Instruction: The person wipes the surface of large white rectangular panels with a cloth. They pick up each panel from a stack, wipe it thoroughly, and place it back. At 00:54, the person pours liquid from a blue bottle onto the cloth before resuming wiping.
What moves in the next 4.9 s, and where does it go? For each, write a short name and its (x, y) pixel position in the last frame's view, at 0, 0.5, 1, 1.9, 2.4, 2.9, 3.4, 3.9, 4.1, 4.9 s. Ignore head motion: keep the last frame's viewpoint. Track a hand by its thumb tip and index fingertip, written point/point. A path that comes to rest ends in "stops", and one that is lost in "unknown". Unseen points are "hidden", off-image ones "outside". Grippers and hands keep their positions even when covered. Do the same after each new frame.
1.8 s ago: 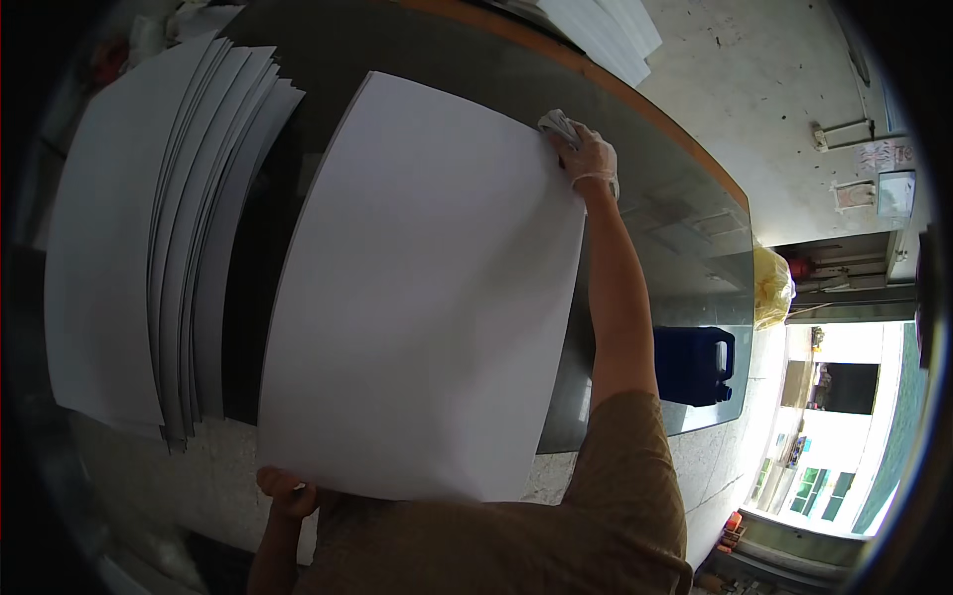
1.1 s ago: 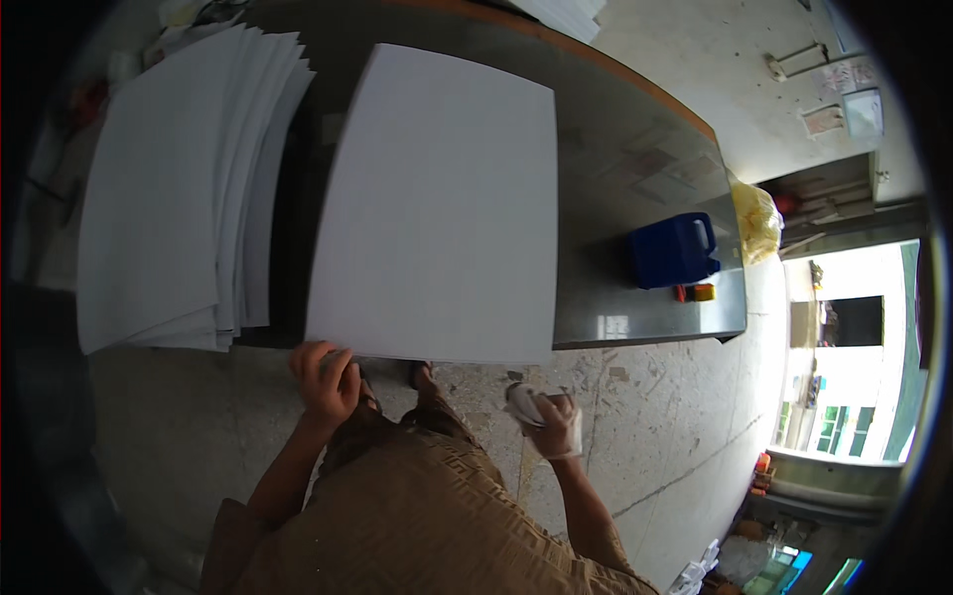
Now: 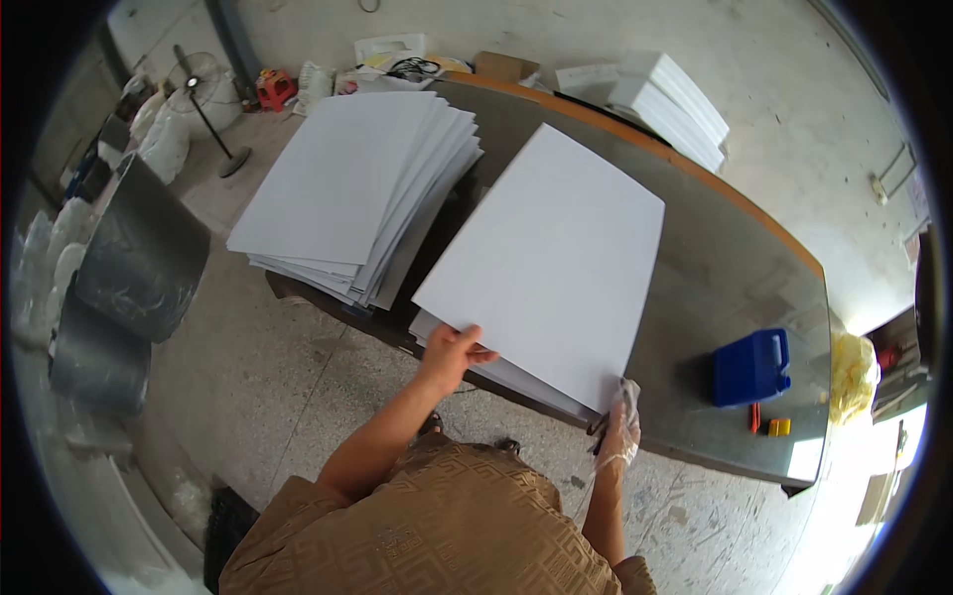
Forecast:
grey wiping cloth: (614, 412) (633, 409) (679, 443) (656, 421) (490, 305) (444, 327) (529, 161) (473, 284) (547, 148) (485, 319)
large white panel: (551, 265) (373, 145) (347, 177) (337, 180) stops
left hand: (479, 327)/(484, 327) (291, 254)/(298, 251) (275, 246)/(277, 245) (362, 261)/(356, 230) (449, 375)/(454, 357) (464, 388)/(463, 371) (459, 387)/(457, 375) (455, 388)/(455, 379) (448, 399)/(451, 395) (447, 390)/(445, 385)
right hand: (624, 402)/(620, 401) (649, 400)/(652, 392) (705, 443)/(709, 428) (687, 421)/(678, 400) (488, 321)/(497, 294) (454, 349)/(450, 317) (525, 167)/(541, 158) (478, 300)/(481, 274) (543, 160)/(554, 150) (492, 344)/(494, 314)

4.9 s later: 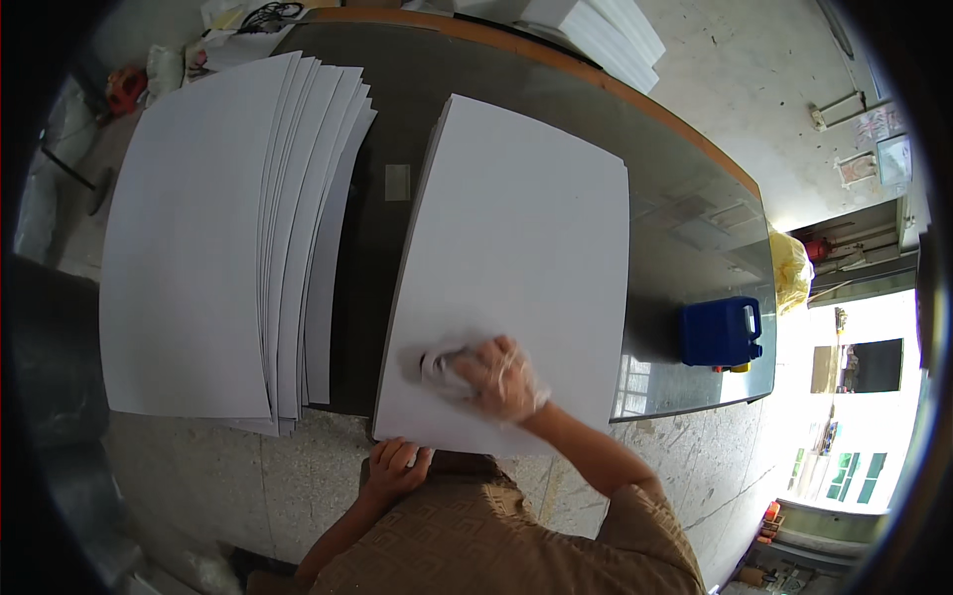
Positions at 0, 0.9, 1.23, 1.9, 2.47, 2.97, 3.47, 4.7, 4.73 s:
grey wiping cloth: (444, 369) (497, 412) (579, 132) (556, 397) (598, 172) (593, 507) (613, 481) (638, 434) (635, 435)
large white panel: (514, 268) (514, 268) (514, 268) (514, 268) (514, 268) (514, 268) (505, 277) (188, 205) (192, 212)
left hand: (425, 453)/(424, 456) (414, 450)/(420, 455) (411, 462)/(416, 467) (405, 453)/(411, 459) (399, 452)/(408, 454) (423, 453)/(426, 447) (383, 425)/(364, 402) (116, 376)/(111, 360) (119, 370)/(115, 355)
right hand: (461, 396)/(455, 362) (509, 424)/(510, 405) (573, 142)/(589, 133) (564, 414)/(570, 392) (588, 186)/(600, 175) (585, 512)/(589, 507) (626, 475)/(611, 475) (668, 428)/(640, 418) (667, 428)/(636, 420)

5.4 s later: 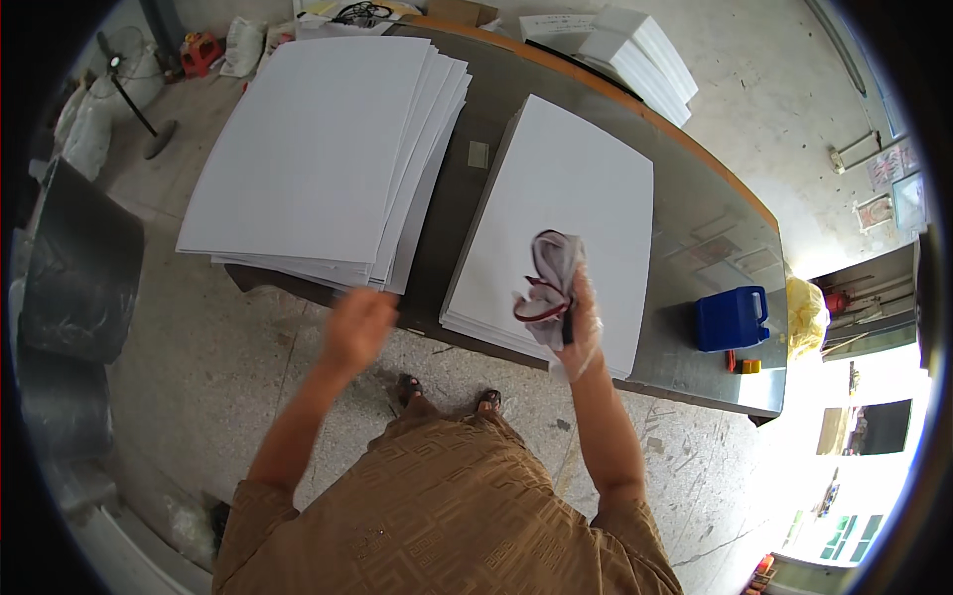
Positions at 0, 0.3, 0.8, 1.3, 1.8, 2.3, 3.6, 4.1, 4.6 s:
grey wiping cloth: (549, 287) (492, 284) (468, 294) (508, 192) (538, 105) (514, 314) (608, 145) (584, 357) (635, 174)
left hand: (379, 307)/(378, 293) (465, 350)/(473, 329) (468, 349)/(477, 329) (479, 354)/(476, 339) (469, 361)/(465, 352) (467, 356)/(468, 343) (456, 359)/(455, 351) (459, 353)/(453, 343) (450, 364)/(445, 356)
right hand: (578, 265)/(549, 263) (490, 302)/(509, 264) (485, 311)/(485, 278) (516, 205)/(519, 181) (539, 118)/(545, 104) (525, 319)/(527, 289) (602, 154)/(615, 143) (587, 365)/(596, 333) (629, 183)/(639, 171)

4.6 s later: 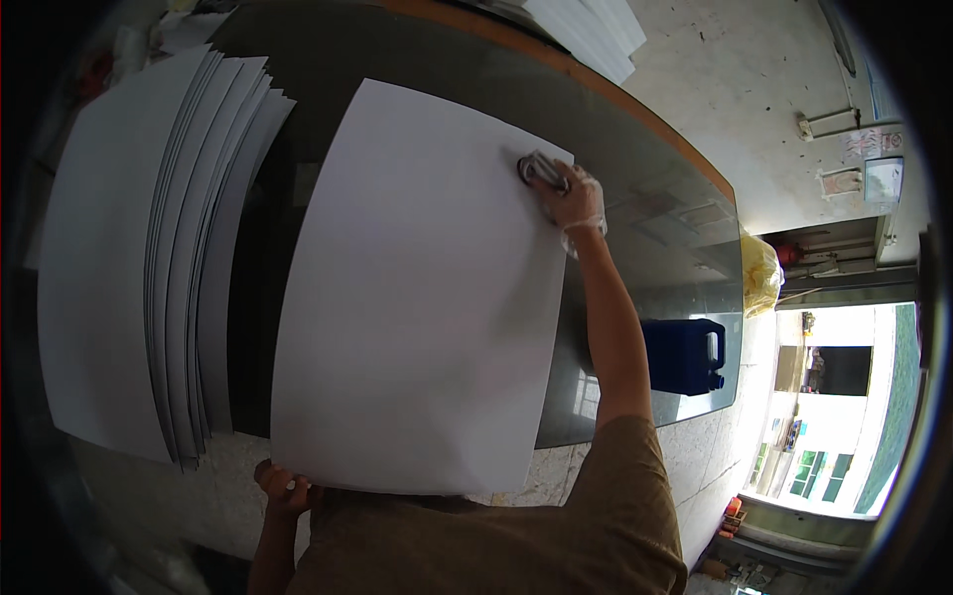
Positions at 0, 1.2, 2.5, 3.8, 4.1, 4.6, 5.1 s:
grey wiping cloth: (542, 171) (557, 456) (514, 447) (303, 426) (307, 446) (378, 98) (326, 310)
large white panel: (424, 280) (424, 280) (107, 297) (78, 268) stops
left hand: (315, 475)/(302, 481) (291, 460)/(271, 437) (99, 445)/(96, 422) (347, 467)/(346, 458) (349, 468)/(345, 461) (345, 480)/(340, 480) (315, 451)/(305, 452)
right hand: (532, 187)/(549, 164) (569, 448)/(567, 434) (505, 464)/(516, 405) (320, 441)/(301, 422) (330, 457)/(309, 434) (369, 113)/(387, 96) (321, 330)/(331, 300)

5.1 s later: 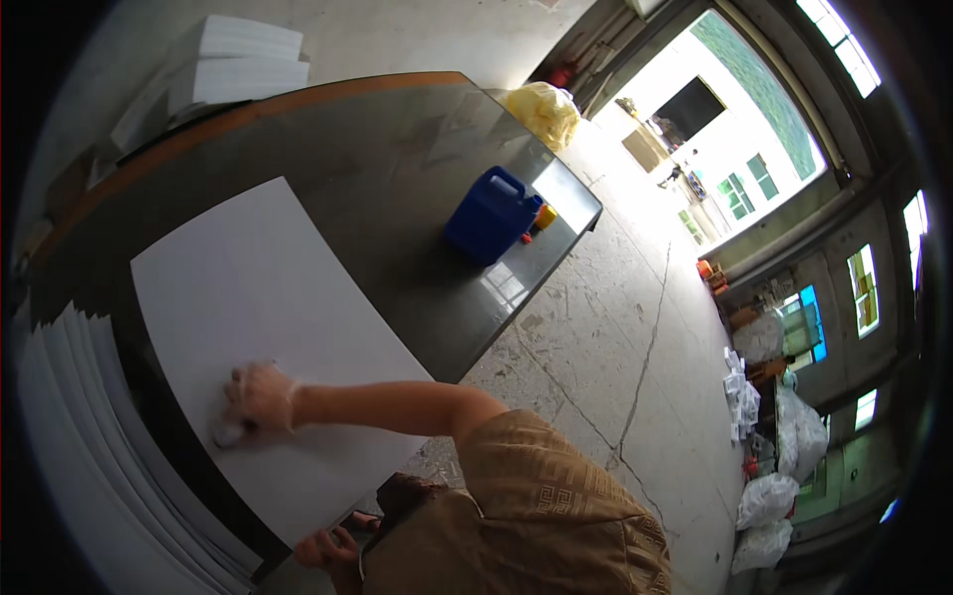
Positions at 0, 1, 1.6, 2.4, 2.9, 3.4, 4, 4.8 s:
grey wiping cloth: (231, 422) (166, 231) (357, 472) (244, 276) (373, 392) (243, 186) (468, 454) (436, 378)
left hand: (328, 528)/(318, 533) (352, 529)/(343, 539) (324, 522)/(313, 527) (339, 525)/(332, 538) (339, 525)/(330, 538) (342, 527)/(334, 542) (335, 532)/(316, 529) (278, 537)/(267, 534)
right hand: (240, 438)/(229, 413) (168, 245)/(177, 227) (370, 477)/(347, 456) (253, 292)/(250, 270) (382, 393)/(364, 374) (242, 194)/(245, 176) (466, 456)/(466, 438) (432, 372)/(427, 372)

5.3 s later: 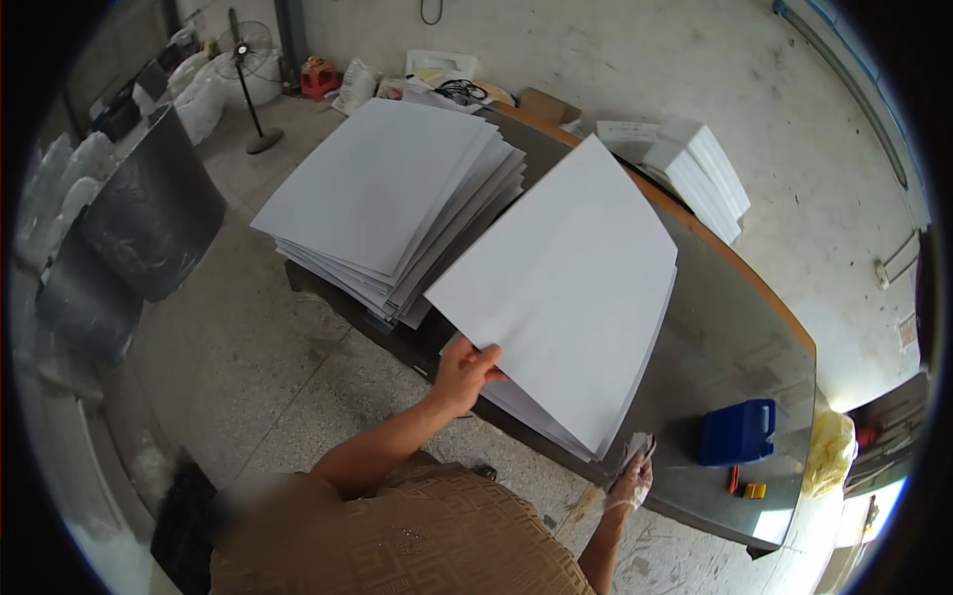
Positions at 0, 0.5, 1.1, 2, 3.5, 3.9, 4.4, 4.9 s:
grey wiping cloth: (636, 455) (625, 450) (520, 346) (552, 230) (601, 232) (535, 423) (636, 227) (569, 449)
large white panel: (563, 286) (375, 164) (377, 191) stops
left hand: (491, 343)/(494, 333) (284, 233)/(288, 231) (404, 355)/(407, 347) (474, 423)/(473, 406) (458, 418)/(457, 407) (460, 413)/(457, 400) (456, 412)/(448, 403) (457, 397)/(452, 391)
right hand: (637, 450)/(634, 446) (624, 445)/(630, 437) (509, 355)/(526, 336) (547, 237)/(559, 228) (595, 239)/(607, 235) (542, 432)/(549, 404) (630, 230)/(644, 229) (569, 459)/(583, 433)

